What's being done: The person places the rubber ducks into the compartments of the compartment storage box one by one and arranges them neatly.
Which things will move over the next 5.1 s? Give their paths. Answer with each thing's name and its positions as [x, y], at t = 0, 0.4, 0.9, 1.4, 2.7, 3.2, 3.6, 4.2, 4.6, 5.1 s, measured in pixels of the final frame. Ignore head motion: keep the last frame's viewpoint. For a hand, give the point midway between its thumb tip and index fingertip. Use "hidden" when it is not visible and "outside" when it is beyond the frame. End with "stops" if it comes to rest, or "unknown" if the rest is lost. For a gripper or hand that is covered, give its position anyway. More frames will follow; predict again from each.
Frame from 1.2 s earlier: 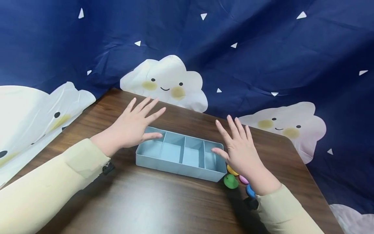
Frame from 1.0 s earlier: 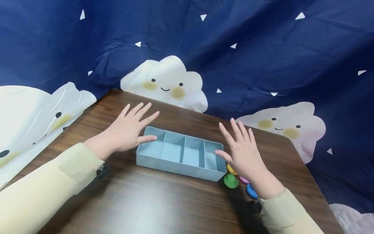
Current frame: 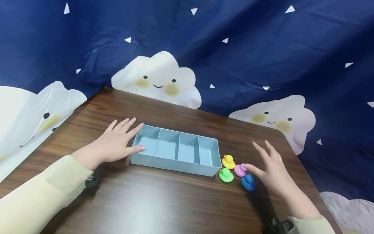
blue rubber duck: [248, 183] [248, 183] [248, 183] [249, 180] [246, 171] [235, 165] [225, 160] [212, 153] [202, 149] [193, 142]
right hand: [253, 153] [259, 171] [252, 177] [253, 178] [251, 168] [241, 162] [231, 158] [219, 153] [209, 149] [200, 141]

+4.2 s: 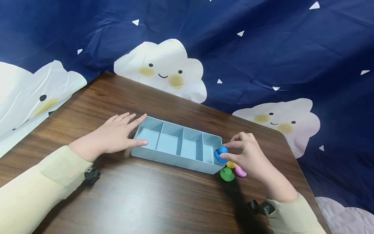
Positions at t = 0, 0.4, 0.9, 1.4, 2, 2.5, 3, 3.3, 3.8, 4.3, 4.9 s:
blue rubber duck: [221, 154] [212, 149] [203, 141] [193, 134] [176, 127] [164, 126] [153, 128] [149, 133] [148, 134] stops
right hand: [225, 153] [216, 148] [207, 140] [196, 134] [179, 126] [166, 125] [155, 127] [151, 130] [151, 134] stops

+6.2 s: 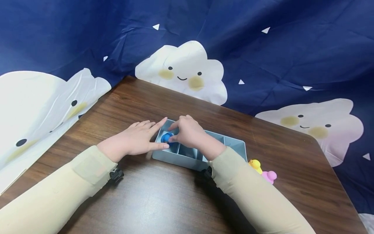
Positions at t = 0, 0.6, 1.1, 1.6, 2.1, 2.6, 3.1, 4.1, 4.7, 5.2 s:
pink rubber duck: [269, 177] [269, 177] [269, 177] [269, 177] [269, 177] [271, 179] [271, 179] [272, 168] [269, 162] [263, 159]
right hand: [173, 136] [225, 132] [292, 163] [282, 173] [274, 171] [274, 175] [275, 176] [278, 164] [275, 159] [270, 155]

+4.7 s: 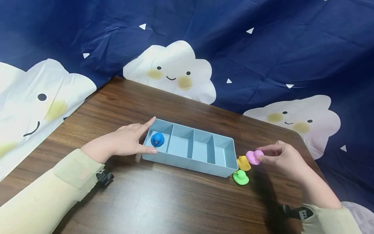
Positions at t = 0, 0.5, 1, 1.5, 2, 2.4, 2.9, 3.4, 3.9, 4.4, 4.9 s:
pink rubber duck: [254, 157] [249, 154] [240, 148] [229, 146] [215, 144] [205, 144] [197, 143] [187, 143] [182, 143] [179, 145] [177, 146]
right hand: [261, 154] [256, 151] [246, 146] [234, 143] [221, 142] [212, 142] [203, 140] [193, 140] [188, 140] [184, 142] [183, 143]

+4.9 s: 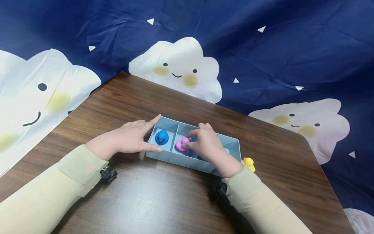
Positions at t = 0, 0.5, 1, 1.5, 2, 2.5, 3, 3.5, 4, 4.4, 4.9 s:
yellow rubber duck: [248, 164] [248, 164] [248, 164] [248, 164] [248, 164] [248, 164] [248, 164] [251, 165] [252, 163] [255, 158] [257, 152]
right hand: [188, 142] [188, 142] [190, 142] [188, 142] [189, 142] [238, 140] [259, 159] [254, 162] [255, 162] [259, 155] [260, 149]

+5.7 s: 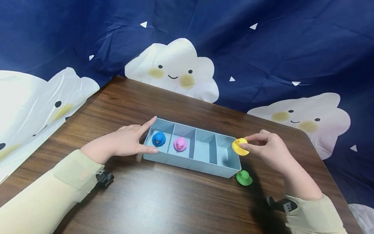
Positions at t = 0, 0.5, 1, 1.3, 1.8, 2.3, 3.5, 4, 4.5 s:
yellow rubber duck: [240, 147] [232, 145] [226, 144] [221, 144] [213, 144] [208, 145] [201, 151] stops
right hand: [245, 144] [237, 144] [231, 142] [227, 142] [219, 142] [213, 143] [206, 150] stops

